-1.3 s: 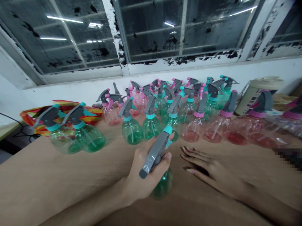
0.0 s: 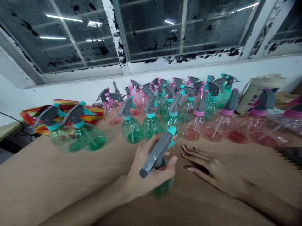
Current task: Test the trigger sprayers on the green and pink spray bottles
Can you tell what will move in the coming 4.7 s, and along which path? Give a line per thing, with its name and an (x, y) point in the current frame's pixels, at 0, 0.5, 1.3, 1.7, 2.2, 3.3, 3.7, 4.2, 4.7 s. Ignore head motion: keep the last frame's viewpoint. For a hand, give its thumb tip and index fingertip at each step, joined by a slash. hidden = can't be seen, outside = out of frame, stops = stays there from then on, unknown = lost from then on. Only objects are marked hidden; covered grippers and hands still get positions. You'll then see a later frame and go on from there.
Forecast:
green spray bottle with grey and teal trigger: (161, 172) (160, 175) (110, 137) (111, 132) (109, 128) stops
green spray bottle with grey and teal trigger: (131, 126) (131, 126) (131, 126) (131, 126) (131, 128) (136, 193) (152, 161) (156, 158) (155, 162)
left hand: (174, 159)/(174, 140) (169, 165)/(163, 155) (111, 129)/(107, 129) (113, 124)/(109, 121) (94, 145)/(71, 125) (144, 170)/(152, 147) (162, 145)/(172, 132) (164, 143)/(171, 132) (163, 144)/(168, 142)
right hand: (191, 170)/(182, 153) (192, 171)/(182, 155) (183, 165)/(178, 156) (136, 141)/(144, 127) (121, 130)/(137, 114) (156, 214)/(154, 172) (194, 172)/(186, 152) (187, 170)/(180, 151) (189, 169)/(180, 150)

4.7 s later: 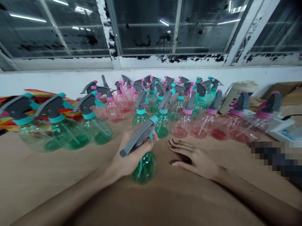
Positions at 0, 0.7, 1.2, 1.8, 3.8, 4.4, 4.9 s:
green spray bottle with grey and teal trigger: (142, 159) (147, 157) (153, 167) (154, 167) (152, 169) stops
left hand: (152, 141)/(157, 139) (157, 142)/(164, 134) (162, 154)/(166, 151) (163, 153)/(173, 141) (163, 152)/(168, 137) (166, 150)/(170, 144) (170, 151)/(172, 142)

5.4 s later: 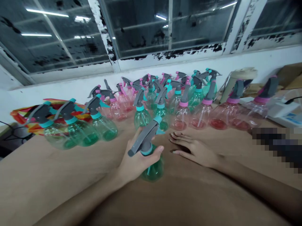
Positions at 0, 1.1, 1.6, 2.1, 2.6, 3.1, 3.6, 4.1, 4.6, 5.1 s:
green spray bottle with grey and teal trigger: (151, 159) (122, 126) (122, 122) stops
green spray bottle with grey and teal trigger: (142, 117) (142, 117) (142, 117) (140, 122) (137, 175) (139, 189) (146, 146) (147, 143) stops
left hand: (160, 147)/(156, 133) (125, 118)/(120, 116) (123, 114)/(118, 107) (114, 150)/(115, 137) (147, 159)/(141, 134) (148, 161)/(154, 140) (151, 129)/(155, 131) (153, 129)/(159, 115) (154, 130)/(160, 115) (154, 129)/(161, 118)
right hand: (176, 154)/(170, 139) (167, 137)/(165, 132) (135, 119)/(147, 108) (132, 123)/(144, 114) (130, 185)/(146, 159) (156, 200)/(156, 165) (173, 155)/(168, 145) (172, 154)/(165, 145) (175, 152)/(167, 146) (175, 153)/(168, 147)

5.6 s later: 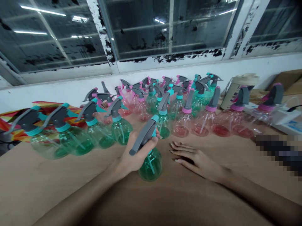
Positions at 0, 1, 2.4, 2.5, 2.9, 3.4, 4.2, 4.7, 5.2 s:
green spray bottle with grey and teal trigger: (149, 158) (153, 160) (163, 172) (163, 174) (164, 173) (164, 173) (163, 174) (161, 176) (164, 177)
left hand: (157, 137)/(160, 136) (162, 140)/(163, 145) (174, 152)/(177, 151) (174, 152)/(177, 152) (175, 153)/(179, 142) (174, 152)/(176, 150) (174, 153)/(175, 147) (173, 154)/(177, 154) (182, 157)/(176, 140)

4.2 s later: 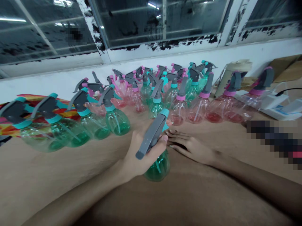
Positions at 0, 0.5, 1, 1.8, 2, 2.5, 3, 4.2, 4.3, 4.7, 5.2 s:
green spray bottle with grey and teal trigger: (156, 156) (154, 158) (157, 159) (141, 133) (139, 123) (137, 117) (136, 115) stops
green spray bottle with grey and teal trigger: (157, 107) (157, 107) (157, 107) (157, 107) (157, 107) (157, 107) (158, 114) (141, 155) (141, 154) (143, 151) (142, 151)
left hand: (165, 137)/(167, 131) (164, 137)/(168, 137) (173, 139)/(167, 124) (148, 128)/(137, 121) (145, 118)/(132, 112) (144, 112)/(128, 102) (141, 150)/(140, 138) (150, 136)/(158, 124) (151, 135)/(160, 122) (154, 135)/(157, 126) (155, 134)/(160, 126)
right hand: (174, 148)/(165, 142) (173, 148)/(165, 142) (174, 148)/(165, 140) (173, 148)/(166, 141) (172, 136)/(169, 130) (155, 116)/(166, 104) (153, 118)/(166, 109) (174, 152)/(168, 139) (175, 150)/(169, 139) (177, 151)/(171, 139) (178, 152)/(171, 139)

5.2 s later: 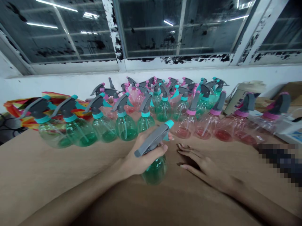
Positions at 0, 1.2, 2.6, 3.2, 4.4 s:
left hand: (166, 146)/(171, 138) (163, 144)/(167, 141) (163, 142)/(167, 132) (164, 140)/(165, 137) (162, 142)/(165, 139)

